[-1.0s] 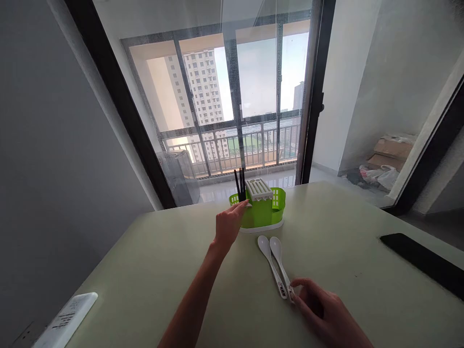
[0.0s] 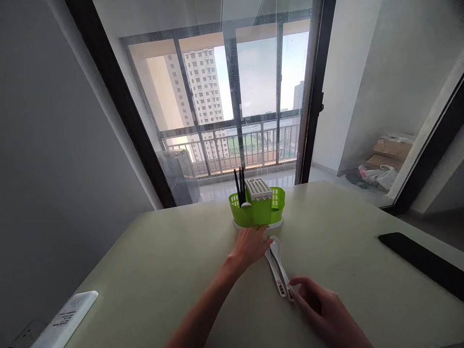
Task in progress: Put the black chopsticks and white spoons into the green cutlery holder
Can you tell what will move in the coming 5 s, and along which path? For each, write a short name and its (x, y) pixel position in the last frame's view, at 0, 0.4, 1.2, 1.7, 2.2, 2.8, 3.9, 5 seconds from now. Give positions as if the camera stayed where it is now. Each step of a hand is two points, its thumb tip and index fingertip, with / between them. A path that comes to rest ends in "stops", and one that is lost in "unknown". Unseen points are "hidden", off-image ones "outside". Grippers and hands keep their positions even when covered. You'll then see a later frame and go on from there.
white spoon: (281, 265) (283, 271) (269, 264) (226, 205) (227, 198) (237, 205) stops
white spoon: (273, 268) (273, 268) (273, 268) (273, 268) (273, 268) (273, 268) (264, 266) (285, 252)
left hand: (271, 241)/(269, 229) (286, 260)/(281, 241) (286, 245)/(277, 253) (223, 194)/(223, 195) (225, 198)/(224, 197) (234, 207)/(236, 203) (273, 259)/(269, 233) (289, 240)/(288, 239)
right hand: (292, 293)/(289, 292) (292, 293)/(289, 292) (291, 296)/(289, 296) (291, 296)/(288, 294) (292, 297)/(288, 295) (291, 295)/(288, 295) (291, 294)/(290, 297) (296, 288)/(299, 304)

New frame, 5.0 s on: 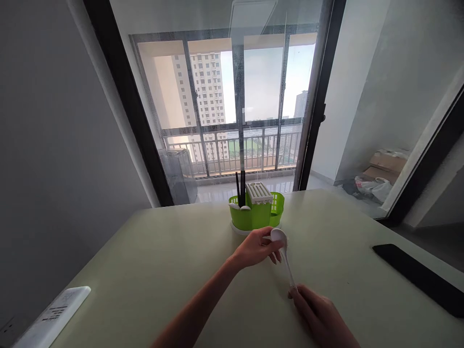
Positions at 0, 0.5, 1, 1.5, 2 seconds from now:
white spoon: (285, 256) (269, 261) (234, 198) (225, 200) (226, 201)
left hand: (289, 244)/(286, 244) (251, 244)/(267, 246) (220, 195)/(227, 189) (212, 200)/(220, 193) (221, 202)/(229, 197)
right hand: (292, 293)/(294, 309) (290, 294)/(283, 292) (290, 294)/(284, 294) stops

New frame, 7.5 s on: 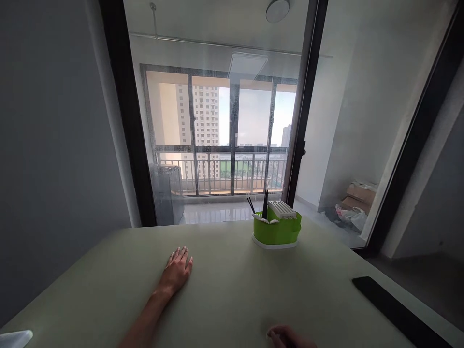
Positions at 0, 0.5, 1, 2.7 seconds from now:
green cutlery holder: (277, 228) (277, 228) (277, 228) (249, 236)

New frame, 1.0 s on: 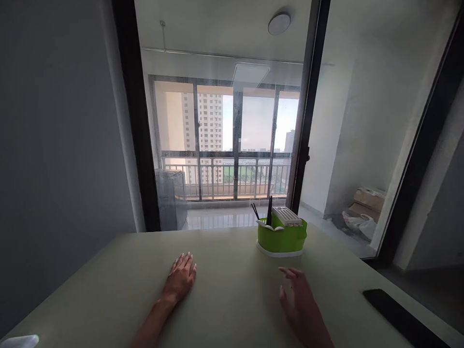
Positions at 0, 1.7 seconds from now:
green cutlery holder: (281, 236) (254, 243)
right hand: (282, 288)/(278, 271) (262, 244)/(260, 228)

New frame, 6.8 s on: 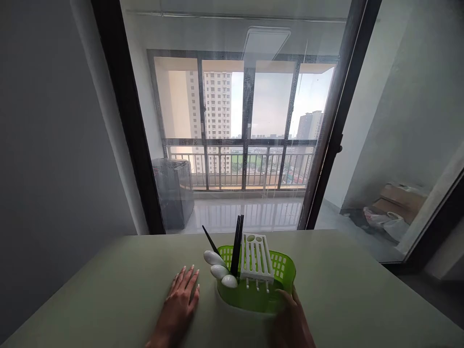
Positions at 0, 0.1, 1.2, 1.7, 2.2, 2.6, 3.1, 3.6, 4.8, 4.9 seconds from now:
left hand: (197, 288)/(200, 272) (197, 288)/(200, 271) (198, 293)/(202, 273) (198, 291)/(202, 271) (199, 290)/(203, 271) (199, 288)/(203, 270) (199, 288)/(203, 272) (194, 267)/(203, 263) (246, 224)/(244, 232) (240, 218)/(239, 227)

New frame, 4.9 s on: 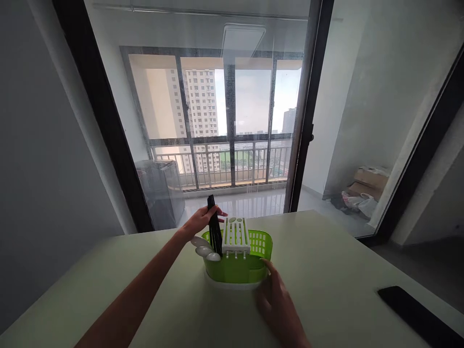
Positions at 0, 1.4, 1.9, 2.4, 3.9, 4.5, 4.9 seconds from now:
bunch of black chopsticks: (215, 226) (119, 323) (112, 347) outside hidden hidden hidden
left hand: (220, 205)/(221, 214) (152, 285)/(138, 299) (139, 304)/(127, 316) (126, 320)/(122, 326) (222, 264)/(218, 254) (220, 262)/(217, 259) (215, 257)/(204, 256)

